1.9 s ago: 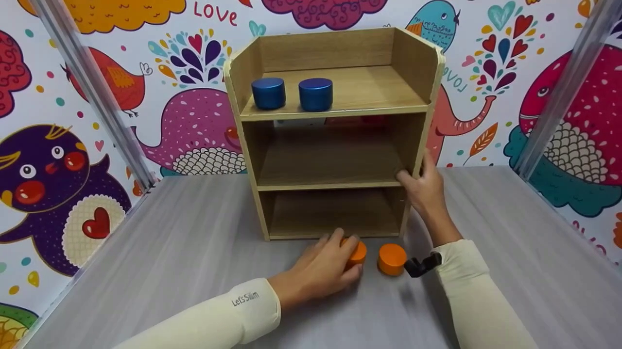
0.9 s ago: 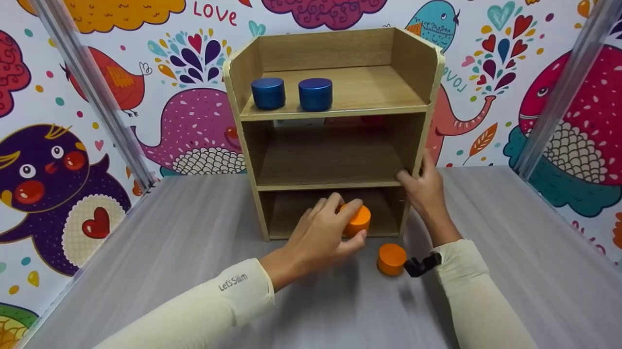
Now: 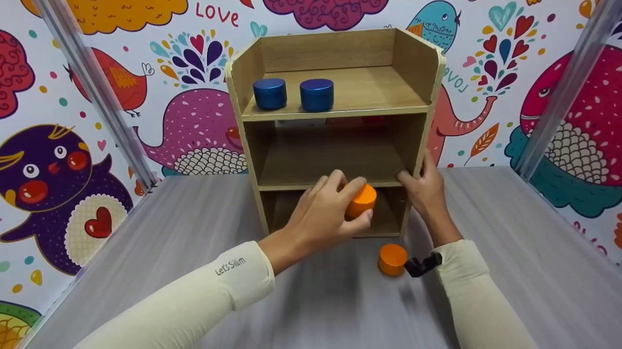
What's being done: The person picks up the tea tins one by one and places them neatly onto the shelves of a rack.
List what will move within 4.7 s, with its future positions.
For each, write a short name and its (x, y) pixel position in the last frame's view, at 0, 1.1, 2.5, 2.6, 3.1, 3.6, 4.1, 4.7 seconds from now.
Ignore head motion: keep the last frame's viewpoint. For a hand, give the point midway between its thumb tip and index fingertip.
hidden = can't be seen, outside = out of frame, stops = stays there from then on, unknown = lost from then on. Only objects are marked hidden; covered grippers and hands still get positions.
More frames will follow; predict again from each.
orange tea tin: (361, 201) (364, 177) (363, 133) (363, 130) (365, 114) (365, 105) (366, 99) (364, 96)
left hand: (368, 203) (373, 179) (370, 131) (371, 128) (374, 113) (372, 105) (373, 98) (371, 96)

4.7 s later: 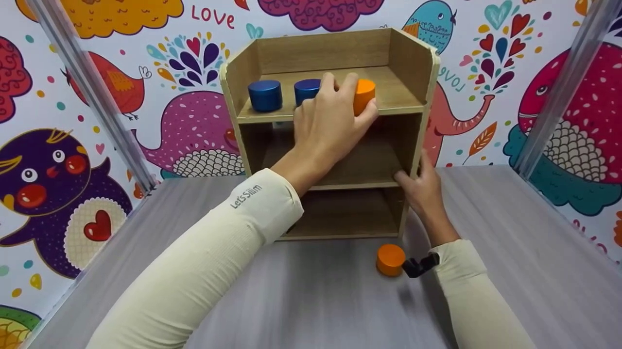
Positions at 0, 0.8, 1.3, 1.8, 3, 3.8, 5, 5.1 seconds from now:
left hand: (366, 96) (367, 92) (366, 91) (366, 88) (354, 137) (361, 213) (395, 258) (395, 259)

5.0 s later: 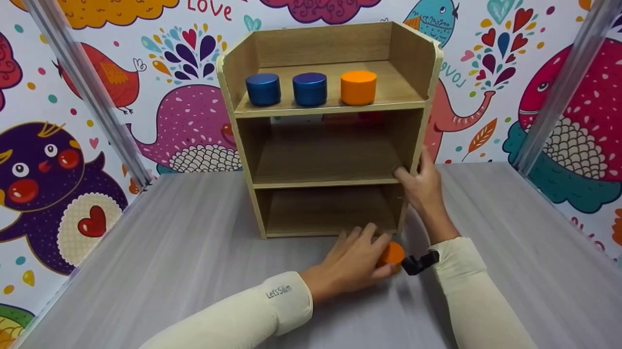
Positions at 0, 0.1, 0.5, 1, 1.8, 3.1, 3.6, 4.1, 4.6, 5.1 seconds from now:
orange tea tin: (391, 257) (391, 257) (390, 257) (390, 257) (391, 256) (389, 240) (385, 223) (386, 210) (390, 187) (395, 165)
left hand: (394, 255) (394, 256) (395, 260) (395, 261) (394, 264) (391, 246) (388, 229) (391, 214) (396, 192) (400, 167)

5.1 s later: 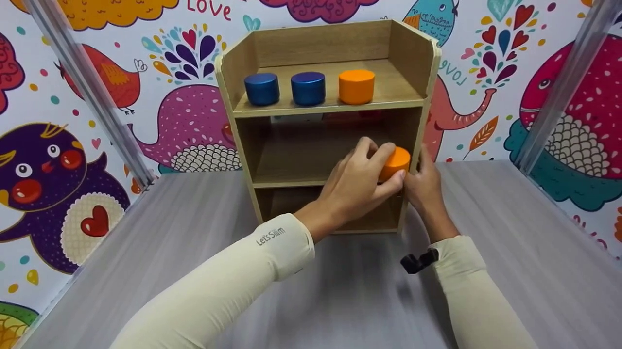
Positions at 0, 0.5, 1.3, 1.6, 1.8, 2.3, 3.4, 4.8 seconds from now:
orange tea tin: (394, 164) (396, 150) (396, 125) (399, 118) (402, 115) (405, 107) (406, 92) (399, 84)
left hand: (399, 166) (401, 150) (403, 122) (405, 117) (407, 113) (412, 105) (410, 89) (410, 82)

